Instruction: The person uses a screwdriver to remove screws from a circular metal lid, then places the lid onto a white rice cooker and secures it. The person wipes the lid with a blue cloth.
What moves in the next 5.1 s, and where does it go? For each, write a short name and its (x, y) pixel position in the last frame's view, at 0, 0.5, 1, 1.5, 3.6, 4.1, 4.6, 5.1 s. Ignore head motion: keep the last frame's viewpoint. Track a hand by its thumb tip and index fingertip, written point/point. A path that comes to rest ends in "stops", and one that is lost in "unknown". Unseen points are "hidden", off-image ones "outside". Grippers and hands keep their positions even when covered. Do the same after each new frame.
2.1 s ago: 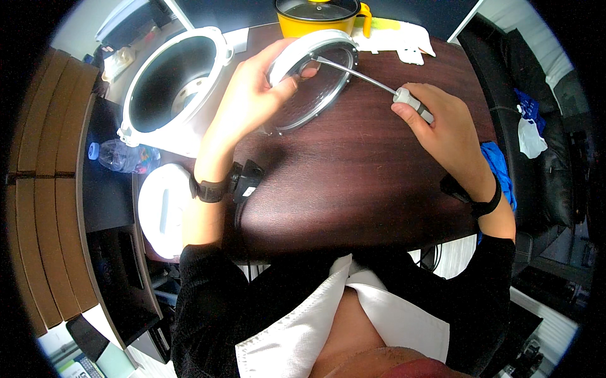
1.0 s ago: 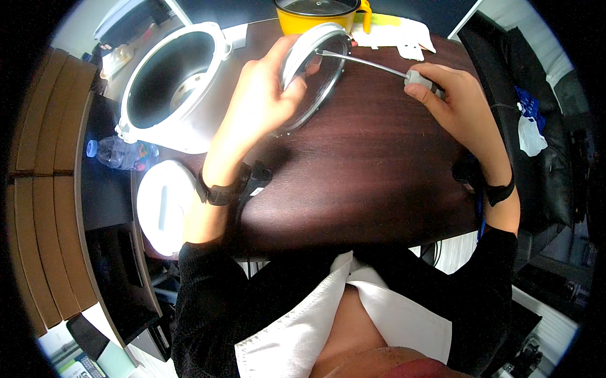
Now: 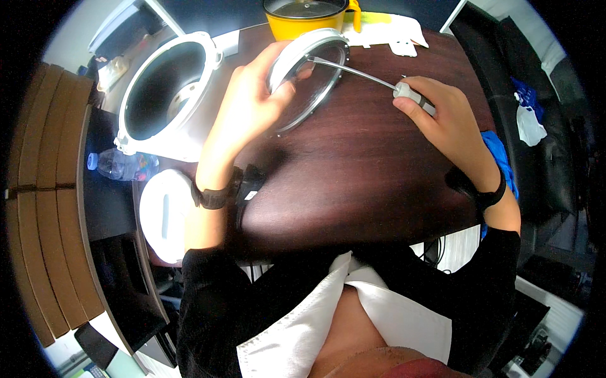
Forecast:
screwdriver with gray and white handle: (388, 86) (385, 84) (386, 85) (384, 87) (390, 74) (376, 89) (366, 100) (360, 90)
left hand: (290, 81)/(301, 47) (288, 80)/(300, 47) (287, 83)/(298, 48) (291, 86)/(301, 49) (288, 84)/(298, 48) (288, 80)/(295, 44) (286, 78)/(293, 44) (278, 76)/(285, 43)
right hand: (398, 103)/(405, 86) (392, 100)/(400, 89) (395, 100)/(401, 88) (392, 97)/(392, 100) (400, 91)/(411, 75) (382, 93)/(385, 114) (374, 102)/(376, 129) (367, 100)/(378, 110)

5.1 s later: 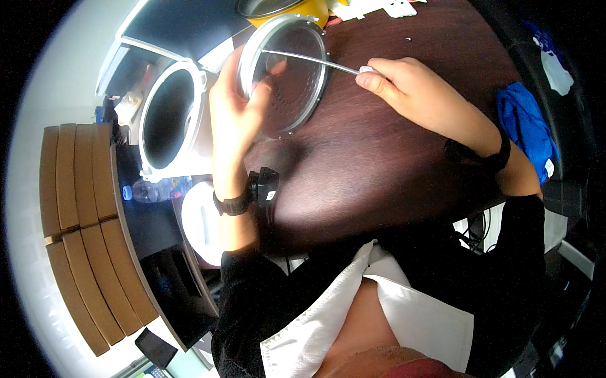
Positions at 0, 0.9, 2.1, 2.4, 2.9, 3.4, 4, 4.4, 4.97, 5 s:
round dimpled metal lid with white rim: (286, 76) (286, 76) (289, 77) (289, 75) (296, 79) (318, 81) (333, 86) (338, 87) (330, 93) (331, 94)
screwdriver with gray and white handle: (348, 70) (336, 90) (328, 79) (336, 67) (384, 7) (380, 13) (389, 13) (399, 15) (410, 37) (412, 37)
left hand: (262, 80)/(257, 47) (265, 81)/(264, 47) (271, 83)/(264, 48) (275, 80)/(266, 47) (260, 65)/(260, 50) (263, 61)/(271, 50) (294, 72)/(297, 72) (297, 69)/(294, 72) (279, 64)/(286, 72) (281, 64)/(288, 72)
right hand: (357, 79)/(377, 85) (368, 66)/(394, 65) (368, 72)/(387, 89) (373, 70)/(386, 101) (374, 34)/(379, 39) (371, 35)/(369, 40) (369, 43)/(370, 39) (369, 43)/(376, 39) (406, 45)/(426, 53) (410, 46)/(430, 53)

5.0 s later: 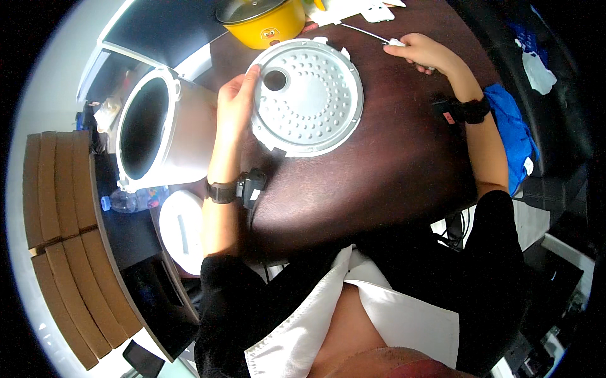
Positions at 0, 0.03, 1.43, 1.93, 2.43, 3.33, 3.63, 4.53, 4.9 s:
round dimpled metal lid with white rim: (306, 98) (307, 99) (330, 99) (336, 109) (328, 116) (324, 117) (326, 108) (120, 124) (137, 125)
screwdriver with gray and white handle: (386, 41) (390, 41) (390, 77) stops
left hand: (256, 69)/(263, 77) (258, 69)/(264, 77) (283, 98)/(279, 90) (310, 127)/(288, 117) (282, 128)/(276, 122) (287, 134)/(277, 123) (292, 121)/(273, 110) (88, 140)/(89, 126) (110, 129)/(107, 113)
right hand: (385, 49)/(405, 57) (389, 50)/(408, 57) (371, 82)/(379, 79) (364, 88)/(392, 90) (363, 79)/(387, 94) (370, 125)/(385, 102) (364, 84)/(388, 99) (140, 108)/(153, 107) (146, 134)/(164, 134)

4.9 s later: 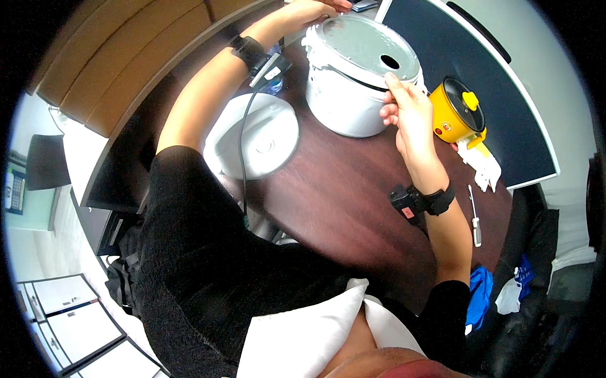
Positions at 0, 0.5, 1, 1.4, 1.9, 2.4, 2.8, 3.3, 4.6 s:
round dimpled metal lid with white rim: (366, 51) (369, 55) (399, 91) (399, 83) (401, 88) (402, 93) (400, 95) (402, 95) (412, 104)
white rice cooker body: (352, 94) (356, 93) (379, 125) (379, 126) (382, 134) stops
left hand: (333, 15)/(347, 8) (336, 23)/(342, 21) (361, 70)/(352, 61) (356, 54)/(351, 43) (357, 56)/(350, 40) (357, 59)/(352, 44) (364, 105)/(381, 61) (361, 131)/(383, 92) (388, 145)/(401, 104)
right hand: (390, 75)/(386, 89) (400, 83)/(395, 95) (445, 101)/(447, 120) (446, 101)/(451, 125) (442, 106)/(451, 128) (437, 112)/(447, 129) (433, 118)/(451, 127) (379, 144)/(403, 116) (407, 150)/(423, 125)

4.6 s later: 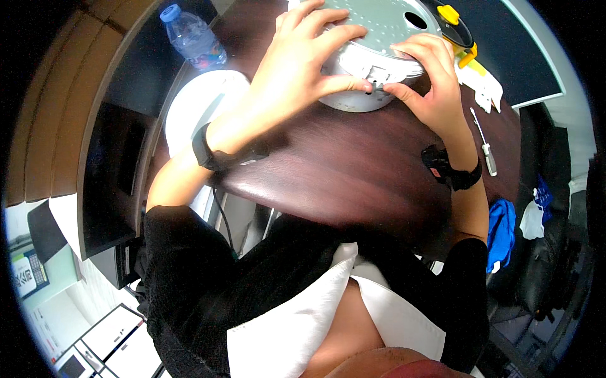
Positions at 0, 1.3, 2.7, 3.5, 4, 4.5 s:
round dimpled metal lid with white rim: (374, 26) (398, 32) (396, 36) (396, 38) (392, 38) (399, 40)
left hand: (358, 84)/(359, 30) (384, 92)/(389, 43) (382, 88)/(391, 47) (386, 88)/(398, 46) (381, 89)/(379, 39) (383, 87)/(380, 38)
right hand: (384, 83)/(397, 49) (406, 92)/(413, 53) (405, 92)/(415, 54) (398, 94)/(413, 49) (387, 93)/(407, 44) (423, 73)/(418, 51)

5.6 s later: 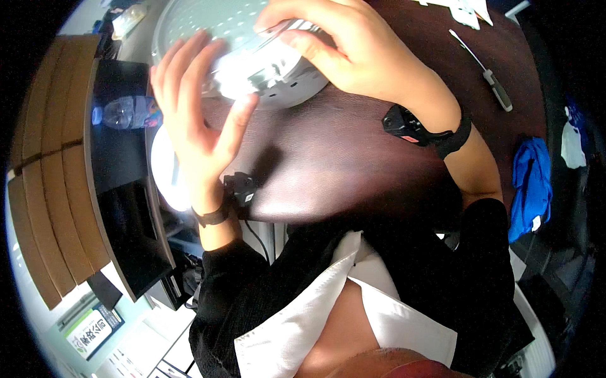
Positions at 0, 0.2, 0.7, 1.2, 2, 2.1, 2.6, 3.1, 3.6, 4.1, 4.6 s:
round dimpled metal lid with white rim: (225, 26) (230, 25) (230, 25) (228, 28) (214, 32) (212, 34) (198, 32) stops
white plastic outer lid with handle: (171, 168) (171, 168) (171, 168) (171, 168) (171, 168) (171, 168) (171, 168) (182, 172) (108, 118) (149, 31) (165, 41)
left hand: (259, 93)/(224, 45) (261, 94)/(221, 44) (260, 91)/(227, 43) (260, 90)/(231, 46) (238, 109)/(210, 66) (233, 114)/(208, 73) (176, 162)/(156, 151) (166, 183)/(154, 172) (72, 133)/(56, 106) (113, 19)/(98, 10) (120, 23)/(108, 12)
right hand: (282, 35)/(278, 27) (281, 33)/(278, 27) (282, 34)/(276, 27) (285, 37)/(272, 23) (298, 32)/(271, 22) (299, 31)/(273, 21) (320, 17)/outside (354, 6)/outside (291, 32)/(286, 5) (283, 61)/(266, 30) (291, 59)/(265, 43)

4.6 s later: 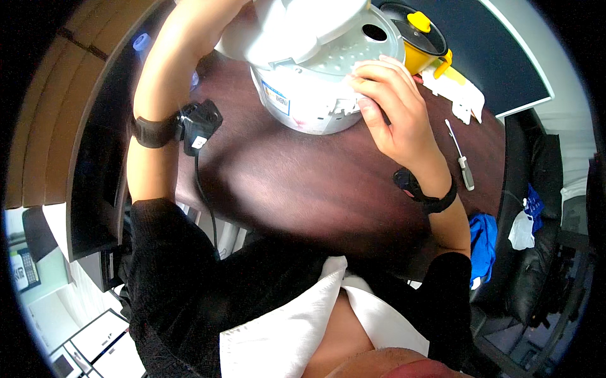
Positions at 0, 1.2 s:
white plastic outer lid with handle: (289, 26) (339, 43)
left hand: outside (352, 13)/outside
right hand: (361, 100)/(353, 80) (379, 71)/(385, 29)

